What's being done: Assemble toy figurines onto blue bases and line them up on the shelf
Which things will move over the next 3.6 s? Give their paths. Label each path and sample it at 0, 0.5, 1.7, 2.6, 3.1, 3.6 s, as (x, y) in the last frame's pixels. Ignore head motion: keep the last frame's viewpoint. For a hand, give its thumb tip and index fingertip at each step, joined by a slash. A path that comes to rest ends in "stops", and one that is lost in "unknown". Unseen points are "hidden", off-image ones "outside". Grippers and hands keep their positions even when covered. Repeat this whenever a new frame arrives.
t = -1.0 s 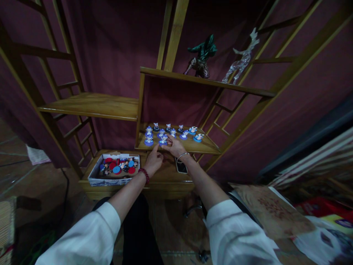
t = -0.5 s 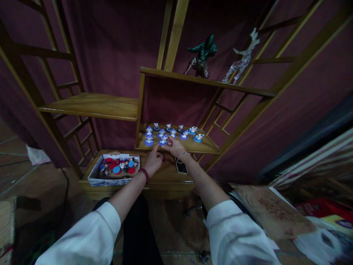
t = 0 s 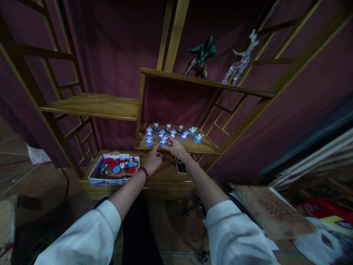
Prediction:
right hand: (162, 147)/(162, 139) (162, 147)/(163, 138) (167, 148)/(171, 139) (149, 167)/(145, 165) (136, 170)/(131, 169) (134, 169)/(130, 168)

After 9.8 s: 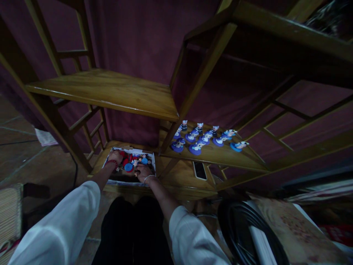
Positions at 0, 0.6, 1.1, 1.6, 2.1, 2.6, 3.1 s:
round purple-blue base: hidden hidden hidden hidden (123, 155) (128, 170) hidden
left hand: (120, 156)/(122, 156) (120, 158)/(123, 158) (119, 160)/(121, 158) (119, 158)/(122, 155) (119, 158)/(122, 154) (128, 168)/(130, 170) (129, 170)/(131, 169)
right hand: (137, 172)/(133, 172) (136, 172)/(133, 173) (137, 172)/(134, 172) (137, 172)/(133, 172) (137, 172)/(134, 171) (138, 172)/(133, 172) (140, 167)/(135, 161)

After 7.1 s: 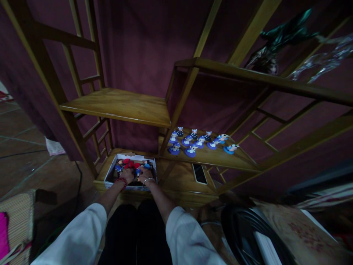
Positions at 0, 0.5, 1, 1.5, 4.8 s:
right hand: (140, 174)/(138, 169) (139, 179)/(137, 170) (140, 179)/(138, 172) (140, 182)/(137, 178) (144, 177)/(142, 173)

